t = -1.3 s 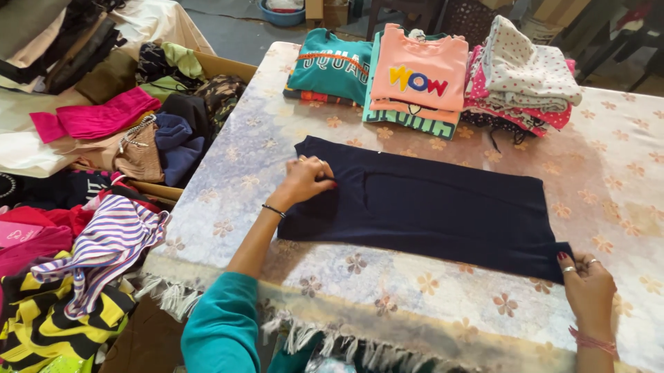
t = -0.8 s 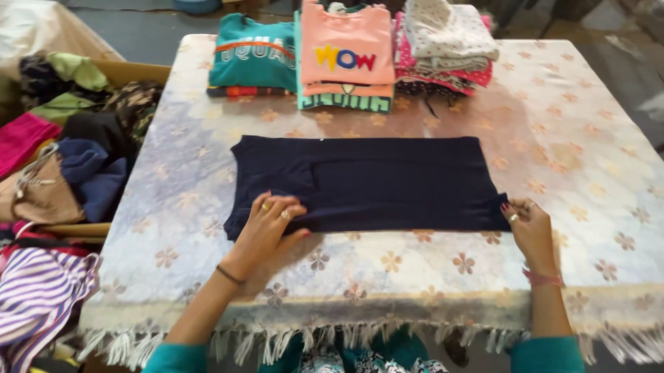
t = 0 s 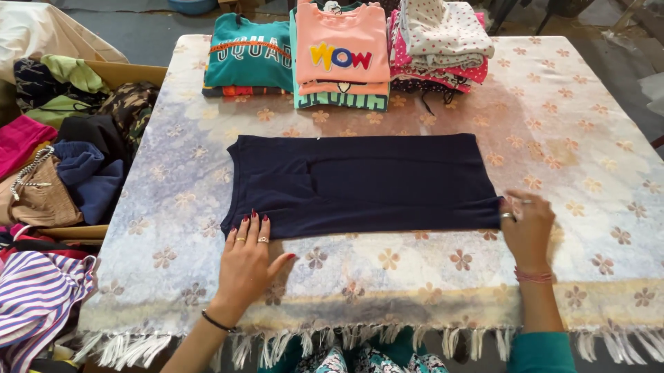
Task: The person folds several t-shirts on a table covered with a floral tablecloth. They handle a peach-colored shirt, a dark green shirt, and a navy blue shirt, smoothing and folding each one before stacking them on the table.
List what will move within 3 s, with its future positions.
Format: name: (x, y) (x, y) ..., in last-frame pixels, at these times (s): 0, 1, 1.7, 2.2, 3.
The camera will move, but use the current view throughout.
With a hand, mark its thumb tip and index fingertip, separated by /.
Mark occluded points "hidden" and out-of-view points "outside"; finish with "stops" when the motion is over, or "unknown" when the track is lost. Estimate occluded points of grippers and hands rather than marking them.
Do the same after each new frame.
left hand: (294, 254)/(270, 216) (492, 193)/(485, 196) (373, 198)/(360, 197) (273, 175)/(262, 168) (257, 228)/(258, 227)
right hand: (512, 204)/(515, 196) (489, 146)/(483, 139) (481, 196)/(480, 190) (477, 192)/(481, 191) (511, 207)/(509, 208)

